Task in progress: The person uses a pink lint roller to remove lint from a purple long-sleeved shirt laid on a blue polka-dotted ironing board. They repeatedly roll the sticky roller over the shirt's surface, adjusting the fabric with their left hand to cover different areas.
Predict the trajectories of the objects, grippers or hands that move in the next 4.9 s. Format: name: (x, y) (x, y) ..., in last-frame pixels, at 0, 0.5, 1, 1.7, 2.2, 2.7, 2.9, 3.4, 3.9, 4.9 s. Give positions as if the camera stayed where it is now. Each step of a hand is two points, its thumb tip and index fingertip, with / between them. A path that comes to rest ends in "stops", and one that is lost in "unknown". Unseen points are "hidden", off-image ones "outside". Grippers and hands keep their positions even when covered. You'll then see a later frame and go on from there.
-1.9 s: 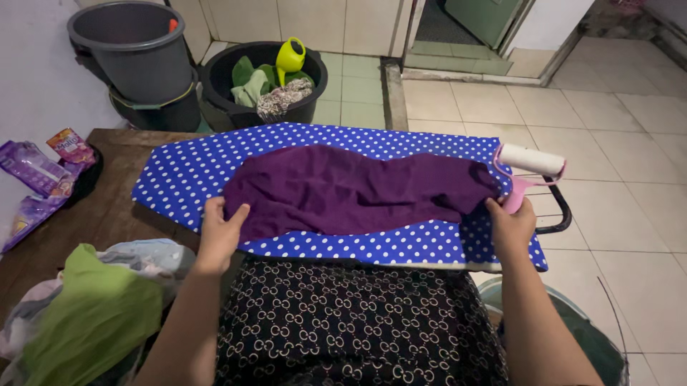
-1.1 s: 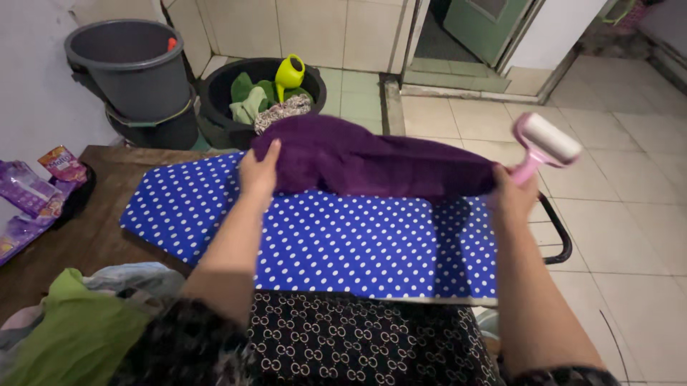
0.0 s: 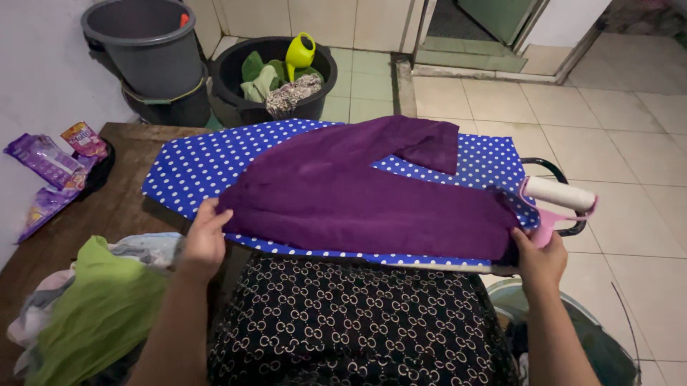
purple garment: (354, 193) (355, 199) (346, 191) (345, 196) (327, 194) (325, 175) (342, 180) (342, 176) (354, 191) (354, 191)
pink lint roller: (556, 204) (527, 167) (292, 223) (448, 188) (350, 205) (289, 196) (332, 200) (346, 208) (517, 233) (488, 244)
left hand: (224, 215)/(230, 206) (264, 188)/(232, 189) (252, 189)/(230, 193) (254, 188)/(232, 192) (243, 190)/(232, 195) (247, 191)/(232, 194) (261, 198)/(228, 190) (255, 197)/(227, 185) (355, 210)/(350, 186) (391, 245)/(393, 209)
right hand: (516, 229)/(530, 235) (504, 195)/(520, 203) (314, 219)/(323, 225) (476, 186)/(487, 190) (366, 200)/(381, 207) (306, 193)/(319, 202) (349, 194)/(362, 203) (359, 205)/(378, 214) (536, 271)/(551, 258) (498, 268)/(505, 252)

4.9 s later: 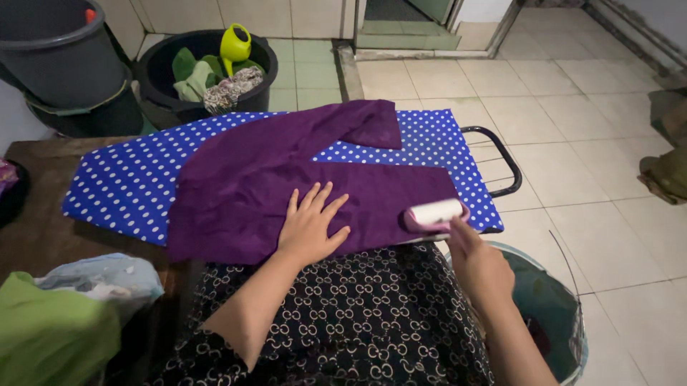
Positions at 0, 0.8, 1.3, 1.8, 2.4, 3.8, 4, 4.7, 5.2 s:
pink lint roller: (438, 217) (430, 200) (436, 211) (421, 182) (420, 179) (428, 194) (421, 178) (427, 192) (433, 211)
right hand: (449, 239)/(455, 223) (440, 219)/(446, 204) (442, 238)/(451, 219) (427, 199)/(434, 183) (427, 201)/(433, 182) (443, 209)/(451, 191) (433, 193)/(442, 181) (437, 203)/(447, 197) (444, 218)/(455, 214)

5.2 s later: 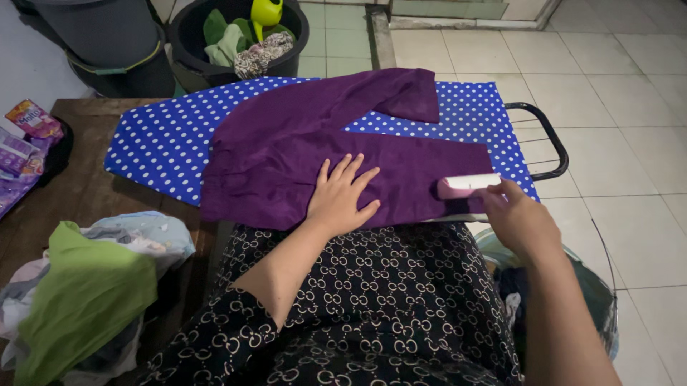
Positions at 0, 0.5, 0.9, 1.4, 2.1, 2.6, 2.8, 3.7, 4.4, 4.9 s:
pink lint roller: (471, 187) (463, 165) (480, 139) (413, 149) (430, 182) (435, 192) (440, 201) (417, 155) (414, 161) (396, 178)
left hand: (377, 203)/(375, 167) (375, 204)/(374, 168) (377, 203)/(376, 166) (375, 203)/(365, 161) (375, 201)/(365, 159) (375, 202)/(365, 159) (375, 203)/(365, 160) (379, 201)/(380, 158) (408, 189)/(394, 157) (384, 204)/(377, 169)
right hand: (483, 195)/(494, 192) (477, 175)/(489, 172) (504, 159)/(507, 156) (425, 165)/(433, 147) (444, 199)/(454, 178) (446, 215)/(454, 196) (452, 224)/(461, 206) (413, 200)/(431, 166) (522, 190)/(544, 175) (533, 201)/(553, 186)

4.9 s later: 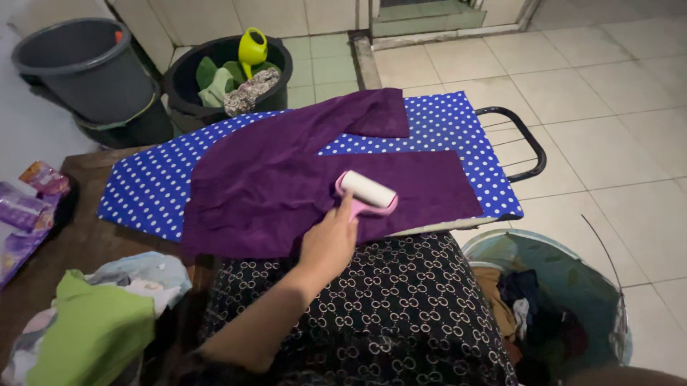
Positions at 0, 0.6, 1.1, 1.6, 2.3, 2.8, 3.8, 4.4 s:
pink lint roller: (365, 195) (372, 185) (373, 190) (373, 157) (376, 160) (384, 181) (433, 163) (426, 149)
left hand: (355, 222)/(346, 189) (361, 213)/(352, 177) (374, 227)/(349, 189) (334, 200)/(337, 180) (336, 206)/(331, 176) stops
right hand: (501, 204)/(521, 186) (513, 211)/(534, 196) (462, 225)/(484, 195) (382, 179)/(388, 158) (383, 178)/(387, 165) (393, 199)/(397, 183) (443, 173)/(449, 163) (437, 162)/(445, 148)

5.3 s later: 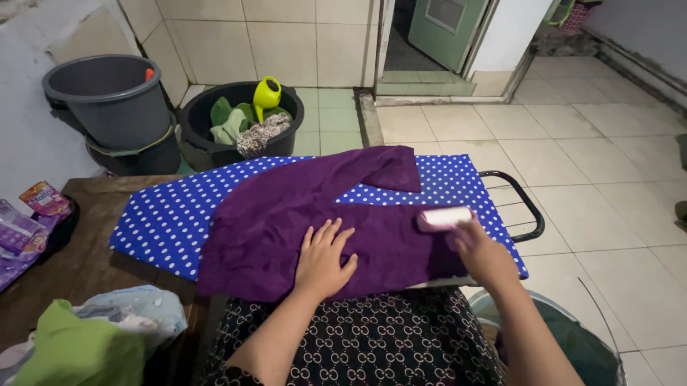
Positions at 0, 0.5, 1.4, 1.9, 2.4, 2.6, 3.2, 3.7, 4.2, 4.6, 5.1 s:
purple garment: (325, 217) (325, 217) (325, 217) (321, 223) (310, 229) (319, 226) (315, 225) (333, 220) (353, 216) (351, 207) (347, 221)
pink lint roller: (447, 220) (418, 245) (398, 216) (429, 260) (337, 213) (361, 241) (344, 217) (465, 192) (478, 184) (343, 227) (367, 268)
left hand: (354, 257)/(350, 228) (354, 258)/(349, 230) (319, 226)/(308, 205) (236, 230)/(221, 222) (237, 238)/(215, 221) (233, 236)/(214, 220) (234, 230)/(208, 216) (248, 226)/(225, 220) (294, 226)/(250, 205) (273, 245)/(251, 229) (266, 237)/(240, 227)
right hand: (456, 241)/(462, 226) (430, 261)/(436, 246) (410, 230)/(416, 213) (447, 283)/(449, 262) (348, 232)/(352, 212) (371, 260)/(377, 240) (357, 239)/(359, 217) (460, 225)/(480, 226) (483, 207)/(494, 214) (354, 248)/(356, 231) (378, 288)/(382, 270)

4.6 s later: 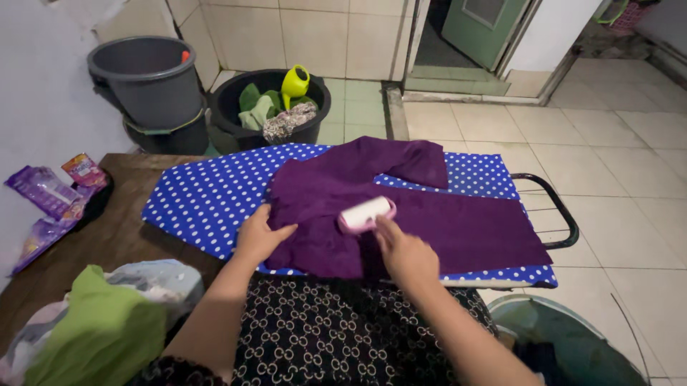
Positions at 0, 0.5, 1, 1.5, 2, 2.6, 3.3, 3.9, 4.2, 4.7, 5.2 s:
purple garment: (376, 196) (371, 210) (372, 203) (372, 204) (373, 200) (373, 204) (376, 202) (370, 200) (370, 207) (338, 257) (329, 266)
pink lint roller: (367, 216) (389, 257) (357, 197) (385, 246) (370, 224) (310, 211) (315, 212) (444, 176) (442, 191) (474, 207) (470, 180)
left hand: (296, 227)/(275, 210) (289, 219)/(264, 207) (284, 218)/(267, 208) (292, 218)/(273, 209) (283, 217)/(276, 212) (282, 211)/(267, 206) (281, 213)/(266, 206) (356, 246)/(356, 206) (320, 236)/(334, 237) (338, 231)/(330, 228) (392, 263)/(393, 255)
right hand: (376, 237)/(380, 221) (398, 278)/(403, 261) (363, 214)/(367, 198) (393, 265)/(398, 248) (379, 242)/(381, 228) (323, 229)/(323, 209) (330, 233)/(328, 213) (456, 211)/(468, 190) (460, 220)/(468, 210) (473, 247)/(469, 251) (459, 213)/(465, 207)

